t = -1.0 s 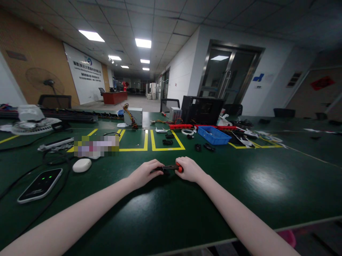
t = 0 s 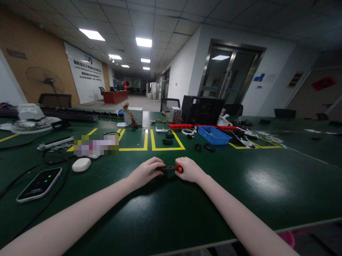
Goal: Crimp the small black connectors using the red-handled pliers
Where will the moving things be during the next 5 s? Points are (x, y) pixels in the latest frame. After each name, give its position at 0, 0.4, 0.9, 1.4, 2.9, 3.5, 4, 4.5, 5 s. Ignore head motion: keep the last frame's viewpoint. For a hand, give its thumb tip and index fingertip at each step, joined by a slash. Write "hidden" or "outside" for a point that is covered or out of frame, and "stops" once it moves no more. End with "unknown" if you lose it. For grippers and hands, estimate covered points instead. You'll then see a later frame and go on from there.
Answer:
red-handled needle-nose pliers: (178, 169) (178, 170) (180, 164) (181, 165) (184, 159) (179, 162) (178, 163) stops
left hand: (162, 172)/(166, 167) (162, 177)/(165, 169) (160, 172)/(162, 171) (160, 170)/(160, 172) (163, 169)/(166, 166) (162, 168)/(164, 167) (162, 168)/(163, 167) (161, 168)/(163, 166) (161, 164)/(163, 165)
right hand: (177, 171)/(179, 170) (176, 172)/(178, 171) (173, 169)/(179, 164) (185, 172)/(184, 158) (185, 163)/(188, 157) (181, 167)/(181, 158) (180, 168)/(180, 158) (179, 170)/(181, 163) (179, 170)/(181, 164)

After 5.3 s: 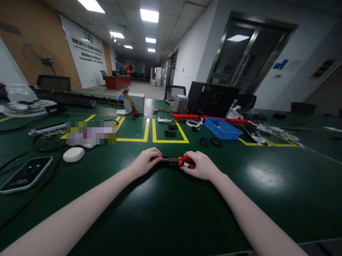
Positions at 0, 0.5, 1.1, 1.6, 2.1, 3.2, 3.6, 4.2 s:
right hand: (182, 167)/(184, 161) (183, 166)/(185, 162) (185, 167)/(183, 158) (188, 165)/(185, 158) (189, 162)/(185, 153) (189, 159)/(185, 149) (189, 158)/(184, 149) (188, 159)/(185, 152)

